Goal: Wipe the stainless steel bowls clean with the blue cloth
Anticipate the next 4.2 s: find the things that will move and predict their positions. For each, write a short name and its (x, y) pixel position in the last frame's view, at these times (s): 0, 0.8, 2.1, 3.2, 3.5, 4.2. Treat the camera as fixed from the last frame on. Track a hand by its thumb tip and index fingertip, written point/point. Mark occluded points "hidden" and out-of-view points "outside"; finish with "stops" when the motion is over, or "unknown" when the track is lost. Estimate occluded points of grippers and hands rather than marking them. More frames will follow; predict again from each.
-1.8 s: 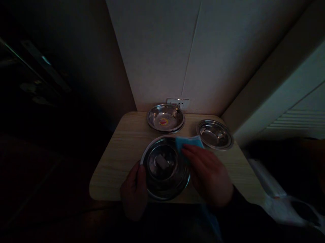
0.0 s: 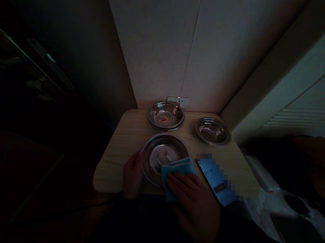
blue cloth: (177, 176) (186, 187) (182, 194) (159, 177) (163, 172) (175, 170)
left hand: (141, 152)/(145, 151) (179, 179)/(172, 166) (172, 184)/(167, 172) (147, 170)/(151, 174) (147, 170)/(148, 171) (145, 167)/(148, 174)
right hand: (173, 203)/(164, 181) (191, 168)/(183, 164) (186, 183)/(184, 173) (157, 190)/(154, 182) (155, 188)/(149, 174) (169, 190)/(160, 182)

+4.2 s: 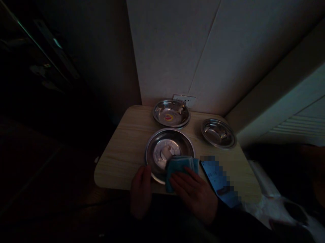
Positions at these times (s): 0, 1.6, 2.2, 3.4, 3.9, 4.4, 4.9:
large steel bowl with pale label: (170, 155) (171, 156) (169, 156) (178, 159) (177, 158) (175, 159) (174, 164)
blue cloth: (180, 171) (171, 167) (173, 165) (187, 169) (183, 170) stops
left hand: (149, 165)/(152, 173) (153, 175)/(150, 176) (151, 168)/(149, 176) (156, 161)/(155, 172) (154, 160)/(153, 171) (153, 157)/(152, 168) (147, 166)/(150, 170)
right hand: (174, 190)/(165, 182) (163, 175)/(157, 169) (161, 185)/(160, 174) (177, 186)/(172, 175) (174, 186)/(168, 175) (167, 188)/(162, 178) (171, 186)/(163, 177)

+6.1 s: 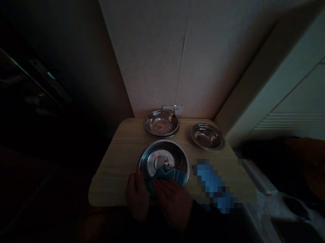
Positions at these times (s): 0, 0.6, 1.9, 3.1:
large steel bowl with pale label: (164, 167) (166, 170) (171, 173) (170, 176)
blue cloth: (167, 178) (173, 179) (172, 183) (165, 170)
left hand: (139, 171)/(142, 181) (141, 172)/(144, 183) (148, 171)/(150, 183) (147, 169)/(151, 178)
right hand: (155, 197)/(150, 184) (162, 200)/(156, 188) (162, 199)/(154, 187) (165, 187)/(158, 187)

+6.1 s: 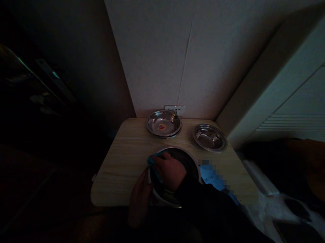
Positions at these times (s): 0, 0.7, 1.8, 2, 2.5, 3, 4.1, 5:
blue cloth: (155, 163) (154, 166) (161, 153) (161, 153) (159, 154) (156, 164) (152, 163) (159, 176)
right hand: (154, 165)/(149, 159) (153, 173)/(150, 172) (164, 156)/(162, 155) (166, 154)/(163, 154) (159, 158)/(158, 158) (154, 172)/(151, 169) (152, 174)/(145, 172) (157, 194)/(148, 189)

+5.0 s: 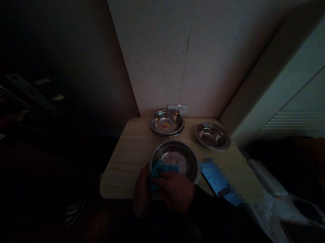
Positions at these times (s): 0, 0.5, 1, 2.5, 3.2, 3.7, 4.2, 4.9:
blue cloth: (161, 171) (161, 169) (161, 166) (178, 177) (169, 177) (172, 178) (177, 177) (168, 176)
right hand: (159, 188)/(151, 183) (157, 185)/(150, 177) (154, 181)/(151, 177) (173, 196)/(166, 192) (166, 196)/(159, 188) (168, 198)/(161, 191) (173, 198)/(166, 190) (164, 195)/(158, 187)

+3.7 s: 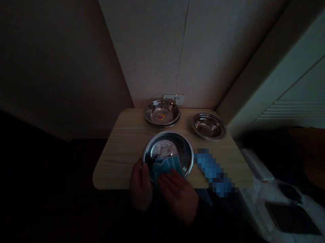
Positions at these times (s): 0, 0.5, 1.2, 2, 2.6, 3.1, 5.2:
large steel bowl with pale label: (168, 157) (168, 156) (166, 156) (164, 154) (167, 157) (167, 160) (168, 165)
blue cloth: (167, 168) (172, 167) (163, 166) (165, 166) (159, 158) (161, 155) (150, 156)
right hand: (163, 186)/(156, 180) (168, 186)/(160, 180) (159, 184)/(153, 176) (160, 182)/(154, 177) (153, 170)/(148, 161) (160, 171)/(158, 173) (147, 167)/(140, 165)

